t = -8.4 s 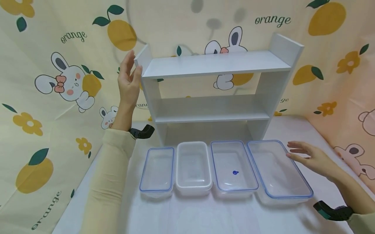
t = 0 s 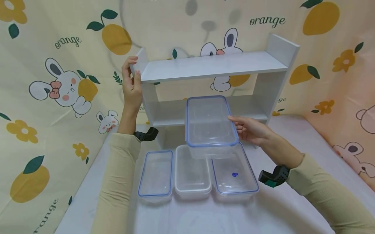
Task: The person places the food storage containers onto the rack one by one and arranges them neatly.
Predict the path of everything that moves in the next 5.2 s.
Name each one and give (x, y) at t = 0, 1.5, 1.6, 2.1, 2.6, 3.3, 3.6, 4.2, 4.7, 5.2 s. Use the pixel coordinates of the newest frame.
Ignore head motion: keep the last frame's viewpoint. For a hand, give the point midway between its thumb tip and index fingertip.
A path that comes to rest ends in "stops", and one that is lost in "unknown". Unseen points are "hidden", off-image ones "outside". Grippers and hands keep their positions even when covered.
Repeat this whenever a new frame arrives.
large clear container with blue-rimmed lid: (211, 124) (201, 118) (200, 117) (194, 115) (192, 113) (191, 114) (190, 113) (185, 110) (180, 108) (175, 106)
right hand: (232, 119) (222, 114) (222, 114) (216, 110) (213, 108) (214, 118) (213, 120) (207, 116) (201, 114) (197, 110)

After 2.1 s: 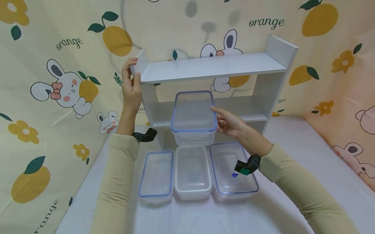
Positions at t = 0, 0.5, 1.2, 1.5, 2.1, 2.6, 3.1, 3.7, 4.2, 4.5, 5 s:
large clear container with blue-rimmed lid: (194, 116) (192, 114) (191, 114) (190, 114) (185, 110) (180, 109) (175, 107) stops
right hand: (216, 111) (213, 109) (214, 119) (213, 121) (207, 116) (201, 114) (197, 111) (196, 109) (201, 114) (205, 120) (213, 132)

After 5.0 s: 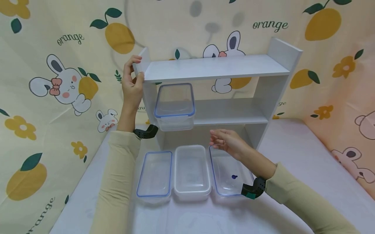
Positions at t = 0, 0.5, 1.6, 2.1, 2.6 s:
right hand: (214, 133) (223, 145) (251, 162) (256, 169) (251, 175)

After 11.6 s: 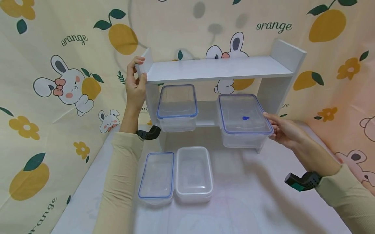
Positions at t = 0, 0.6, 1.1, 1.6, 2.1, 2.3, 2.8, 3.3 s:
clear container with blue valve on lid: (244, 118) (243, 115) (242, 111) (242, 111) (242, 111) (242, 111) (241, 110) (239, 108)
right hand: (266, 116) (266, 113) (264, 109) (265, 109) (270, 117) (270, 119) (270, 120) (268, 116)

